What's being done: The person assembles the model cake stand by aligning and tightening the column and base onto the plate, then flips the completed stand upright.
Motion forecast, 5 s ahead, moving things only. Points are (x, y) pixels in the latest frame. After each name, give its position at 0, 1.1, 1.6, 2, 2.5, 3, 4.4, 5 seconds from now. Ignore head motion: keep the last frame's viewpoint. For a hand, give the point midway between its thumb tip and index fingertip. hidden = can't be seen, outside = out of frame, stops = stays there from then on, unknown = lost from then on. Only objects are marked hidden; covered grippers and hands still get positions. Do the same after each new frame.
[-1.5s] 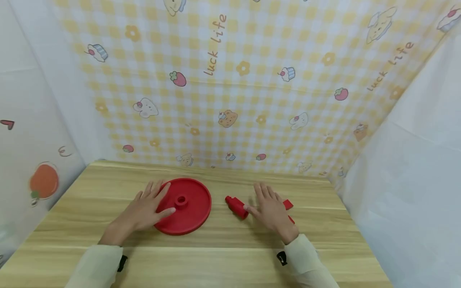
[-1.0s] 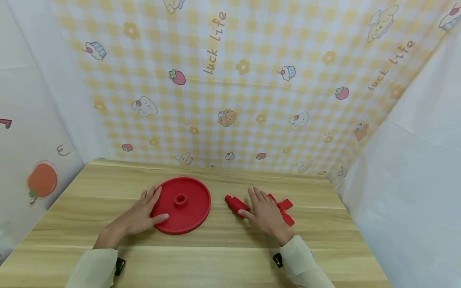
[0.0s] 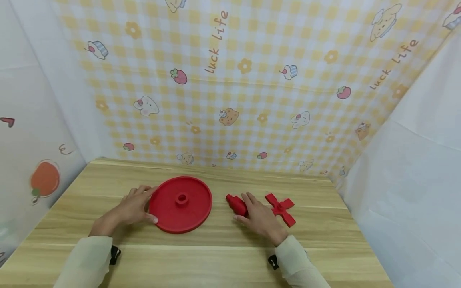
red cylindrical column: (237, 205) (227, 194) (204, 191) (192, 192) (184, 192) stops
right hand: (235, 207) (227, 199) (201, 195) (187, 194) (180, 193) (178, 194) (177, 183) (172, 188)

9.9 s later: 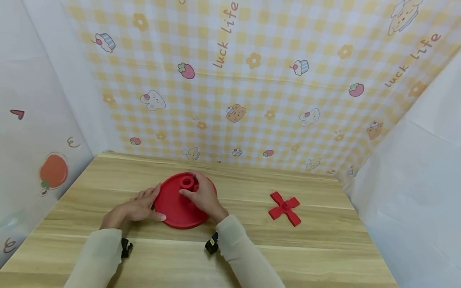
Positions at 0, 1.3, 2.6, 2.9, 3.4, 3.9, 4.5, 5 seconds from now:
red cross-shaped base: (285, 207) (285, 207) (285, 207) (285, 207) (285, 207) (285, 207) (282, 210) (274, 198)
right hand: (180, 182) (173, 185) (195, 181) (220, 182) (271, 180) (294, 200) (291, 210) (280, 194)

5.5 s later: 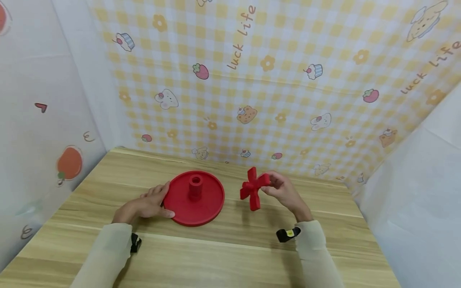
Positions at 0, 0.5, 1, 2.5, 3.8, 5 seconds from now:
red cross-shaped base: (254, 187) (232, 182) (212, 178) (195, 173) (198, 178) (197, 177)
right hand: (258, 184) (230, 173) (209, 169) (180, 177) (205, 183) (212, 173)

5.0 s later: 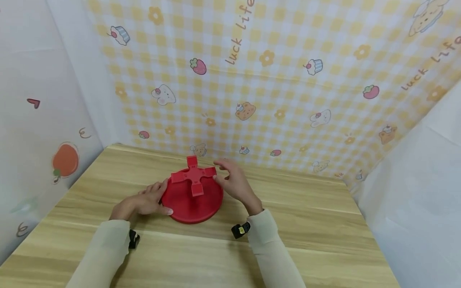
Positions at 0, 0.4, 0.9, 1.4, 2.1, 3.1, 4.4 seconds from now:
right hand: (210, 171) (210, 177) (203, 185) (196, 191) (213, 173) (209, 181) (196, 196)

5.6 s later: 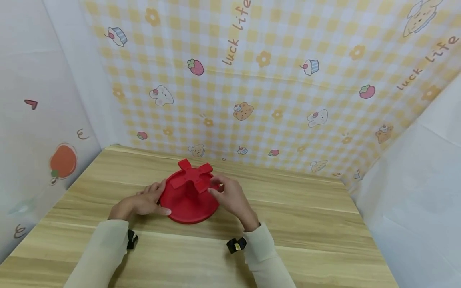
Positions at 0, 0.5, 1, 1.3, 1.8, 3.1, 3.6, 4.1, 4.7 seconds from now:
right hand: (205, 188) (205, 181) (206, 173) (208, 178) (205, 188) (212, 181) (208, 184) (203, 191) (196, 195)

